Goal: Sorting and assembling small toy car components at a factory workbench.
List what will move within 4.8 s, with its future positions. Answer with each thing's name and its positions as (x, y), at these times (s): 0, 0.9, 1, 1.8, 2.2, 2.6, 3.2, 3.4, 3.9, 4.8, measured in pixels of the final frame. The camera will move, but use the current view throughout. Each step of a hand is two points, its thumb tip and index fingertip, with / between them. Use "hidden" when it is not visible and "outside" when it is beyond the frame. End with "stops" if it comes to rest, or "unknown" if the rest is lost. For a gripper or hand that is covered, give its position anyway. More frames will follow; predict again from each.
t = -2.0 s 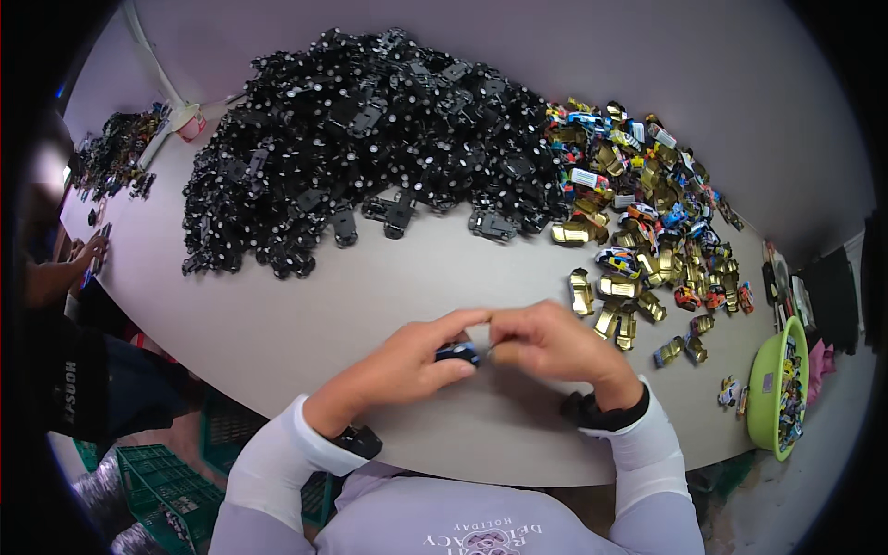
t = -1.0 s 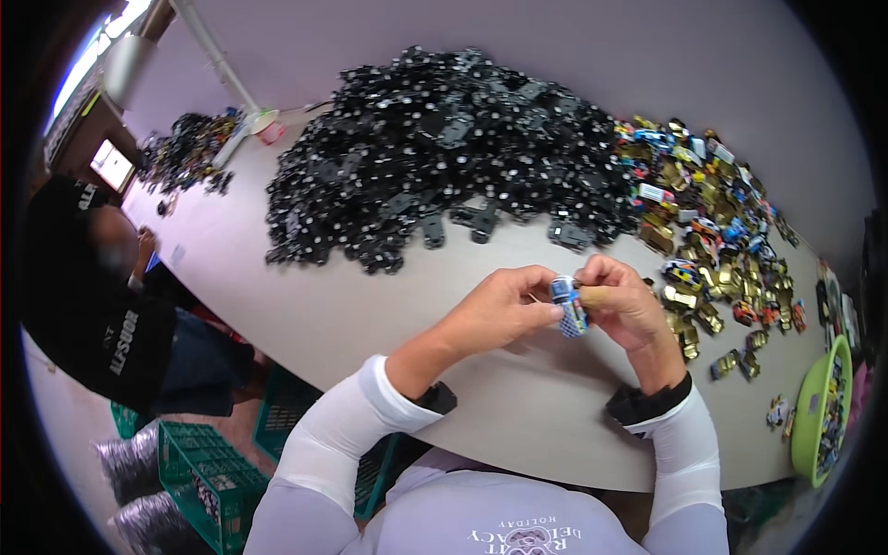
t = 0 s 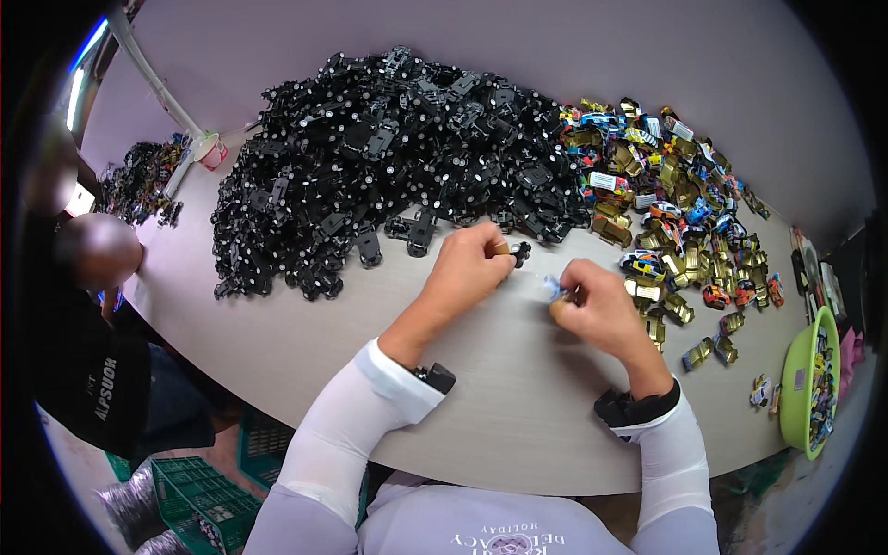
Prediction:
blue and white car shell: (558, 290) (573, 274) (572, 281) (557, 279) (555, 296) (554, 301) (545, 307) (547, 315) (555, 328) (528, 335)
black car chassis: (516, 254) (542, 275) (548, 280) (536, 283) (522, 298) (517, 303) (535, 318) (541, 328) (548, 334) (529, 340)
left hand: (502, 262)/(498, 263) (536, 286)/(551, 253) (560, 294)/(569, 255) (539, 276)/(558, 275) (527, 295)/(536, 266) (516, 299)/(534, 269) (532, 319)/(542, 285) (538, 327)/(552, 294) (544, 341)/(555, 305) (547, 355)/(544, 346)
right hand: (563, 306)/(569, 293) (575, 282)/(579, 266) (580, 290)/(584, 272) (558, 294)/(562, 275) (554, 304)/(564, 273) (550, 315)/(560, 275) (549, 331)/(547, 291) (545, 339)/(545, 303) (550, 346)/(558, 322) (554, 348)/(554, 349)

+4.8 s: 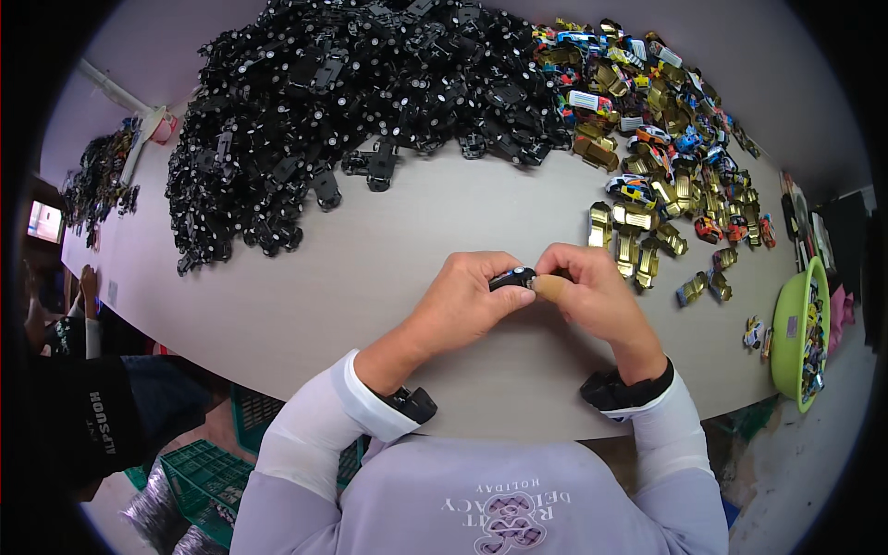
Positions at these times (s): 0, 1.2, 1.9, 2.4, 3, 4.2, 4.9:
blue and white car shell: (511, 276) (518, 279) (435, 299) (350, 254) stops
black car chassis: (512, 282) (520, 289) (435, 305) (350, 253) stops
light blue car shell: (599, 225) (599, 225) (599, 225) (544, 260) (512, 283) (529, 263) (543, 254)
black car chassis: (380, 165) (380, 165) (380, 165) (393, 167) (406, 170) (496, 253) (528, 253)
small metal tool: hidden (550, 285) (546, 260) hidden hidden hidden hidden
left hand: (532, 294)/(528, 284) (531, 289)/(530, 280) (444, 315)/(439, 301) (393, 168)/(379, 158) (397, 182)/(392, 168) (526, 254)/(519, 243) (526, 272)/(529, 243)
right hand: (539, 286)/(540, 287) (553, 290)/(554, 289) (551, 269)/(545, 254) (560, 267)/(564, 260) (529, 292)/(531, 278) (523, 276)/(531, 247) (532, 269)/(539, 245)

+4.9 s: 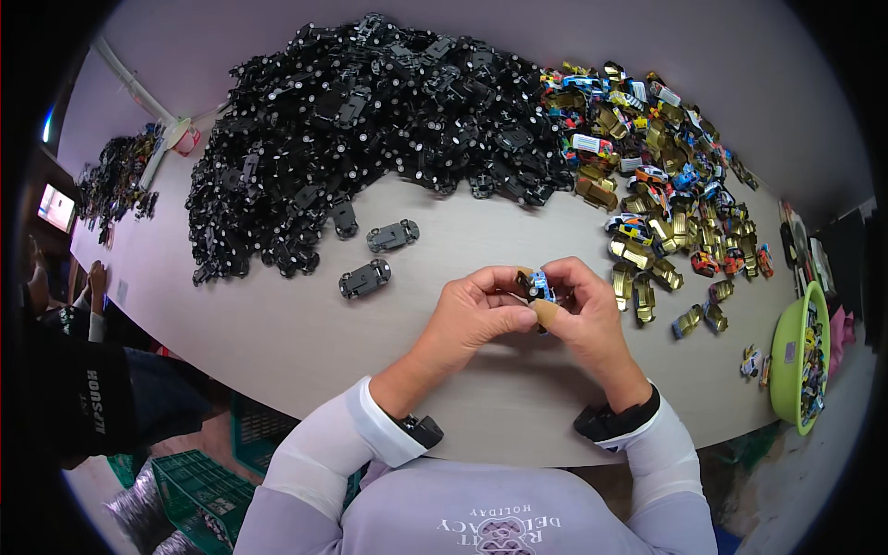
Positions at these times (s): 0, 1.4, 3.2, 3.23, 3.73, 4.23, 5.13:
light blue car shell: (541, 289) (561, 293) (528, 331) (528, 329) (511, 316) (506, 319) (520, 316)
black car chassis: (529, 289) (524, 300) (515, 329) (514, 327) (515, 322) (512, 322) (521, 324)
left hand: (526, 305)/(530, 279) (513, 301)/(522, 263) (528, 319)/(540, 296) (525, 320)/(536, 299) (530, 331)/(533, 327) (526, 332)/(527, 325) (531, 335)/(534, 286)
right hand: (532, 303)/(539, 281) (543, 311)/(557, 272) (533, 328)/(546, 311) (535, 326)/(547, 311) (546, 325)/(548, 324) (536, 323)/(540, 321) (549, 323)/(553, 325)

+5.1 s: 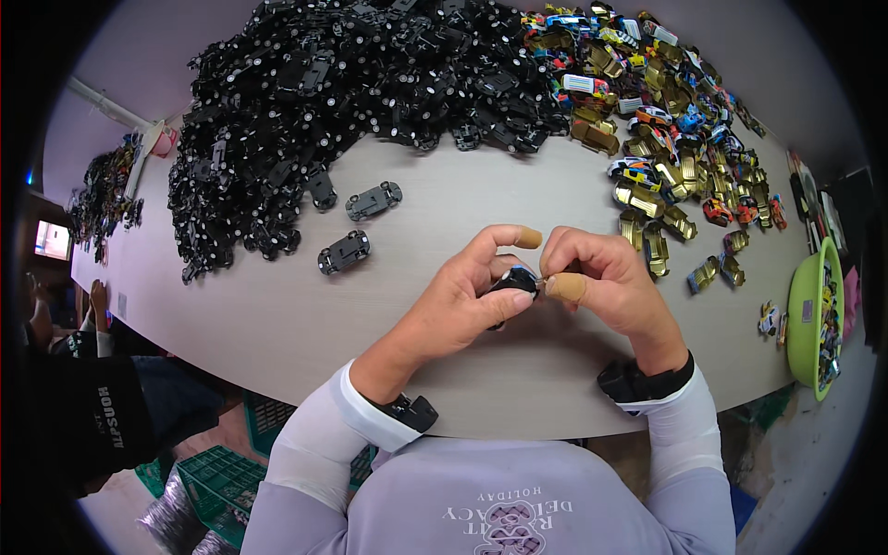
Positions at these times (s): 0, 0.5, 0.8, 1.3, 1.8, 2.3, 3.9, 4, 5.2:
light blue car shell: (515, 275) (507, 300) (303, 300) (219, 339) stops
black car chassis: (516, 284) (506, 305) (308, 307) (224, 343) stops
black car chassis: (373, 201) (373, 201) (373, 201) (361, 218) (510, 244) (533, 277) (485, 240) (486, 241) (505, 254)
black and white car shell: (631, 232) (631, 232) (631, 232) (631, 232) (556, 264) (552, 312) (509, 250) (510, 251) (516, 245)
small metal tool: (544, 282) (538, 275) (536, 272) (560, 272) (585, 271) hidden hidden hidden hidden
left hand: (531, 296)/(532, 240) (508, 315)/(522, 258) (396, 258)/(394, 237) (361, 233)/(365, 213) (515, 258)/(516, 213) (535, 298)/(547, 252) (494, 238)/(502, 221) (493, 239)/(502, 224) (504, 254)/(503, 210)
right hand: (551, 281)/(555, 282) (527, 302)/(536, 303) (537, 280)/(542, 279) (636, 232)/(639, 220) (592, 276)/(590, 266) (576, 248)/(573, 246) (517, 252)/(525, 233) (518, 252)/(526, 233) (524, 259)/(521, 227)

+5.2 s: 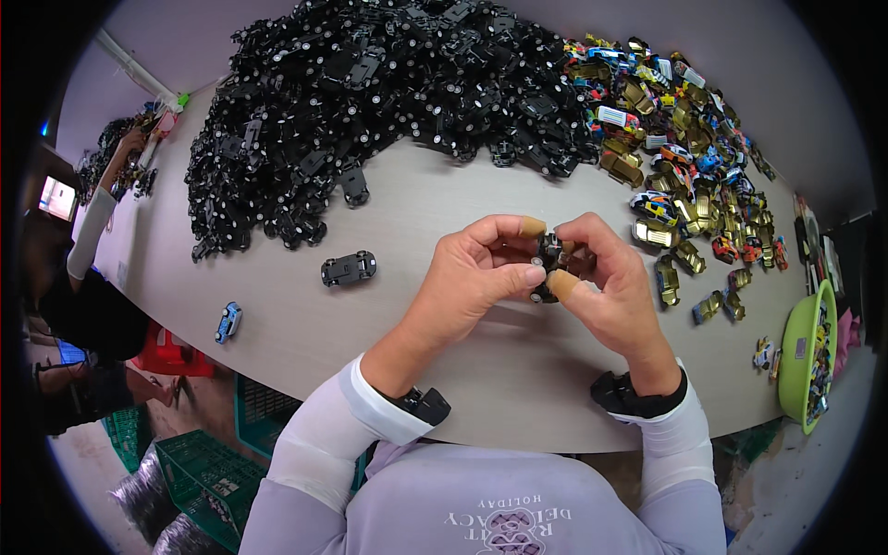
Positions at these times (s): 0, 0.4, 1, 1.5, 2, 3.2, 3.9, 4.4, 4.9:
blue and white car shell: (348, 269) (348, 269) (348, 269) (348, 269) (348, 269) (348, 269) (348, 269) (307, 234) (241, 306)
black car chassis: (348, 268) (348, 268) (348, 268) (348, 268) (348, 268) (348, 268) (348, 268) (307, 233) (240, 305)
black car chassis: (544, 269) (548, 265) (529, 265) (522, 276) (529, 282) (542, 270) (472, 317) (385, 308) (385, 308)
black and white car shell: (554, 262) (558, 258) (539, 263) (531, 271) (533, 277) (546, 265) (471, 311) (381, 304) (381, 304)
small metal tool: hidden hidden hidden (567, 261) hidden (569, 278) (546, 314) (622, 262) hidden
left hand: (538, 270)/(538, 228) (543, 272)/(549, 244) (523, 246)/(531, 229) (536, 273)/(544, 254) (544, 296)/(546, 292) (541, 284)/(552, 265) (467, 325)/(472, 308) (311, 245)/(292, 216) (422, 258)/(423, 231)
right hand: (554, 276)/(555, 246) (554, 266)/(558, 242) (541, 288)/(540, 237) (574, 261)/(567, 265) (561, 283)/(560, 289) (577, 279)/(575, 279) (552, 319)/(556, 309) (626, 271)/(632, 261) (656, 265)/(660, 249)

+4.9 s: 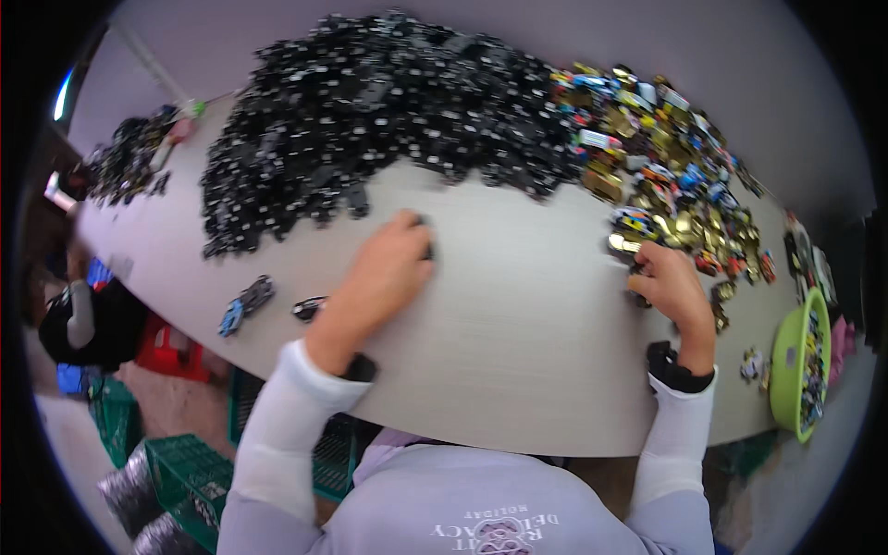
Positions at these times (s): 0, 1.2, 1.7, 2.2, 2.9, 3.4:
blue and white car shell: (255, 296) (255, 296) (255, 296) (255, 296) (255, 296) (320, 278)
black car chassis: (255, 294) (255, 294) (255, 294) (255, 294) (255, 294) (320, 278)
bunch of black car chassis: (291, 194) (440, 189) (475, 229) (453, 241) (480, 214) (471, 231)
left hand: (424, 267)/(425, 243) (437, 207)/(380, 149) (487, 213)/(486, 171) (240, 224)/(220, 192) (458, 198)/(433, 132) (323, 284)/(300, 265)
right hand: (640, 281)/(645, 267) (631, 282)/(638, 269) (630, 279)/(635, 273) (624, 279)/(630, 278) stops

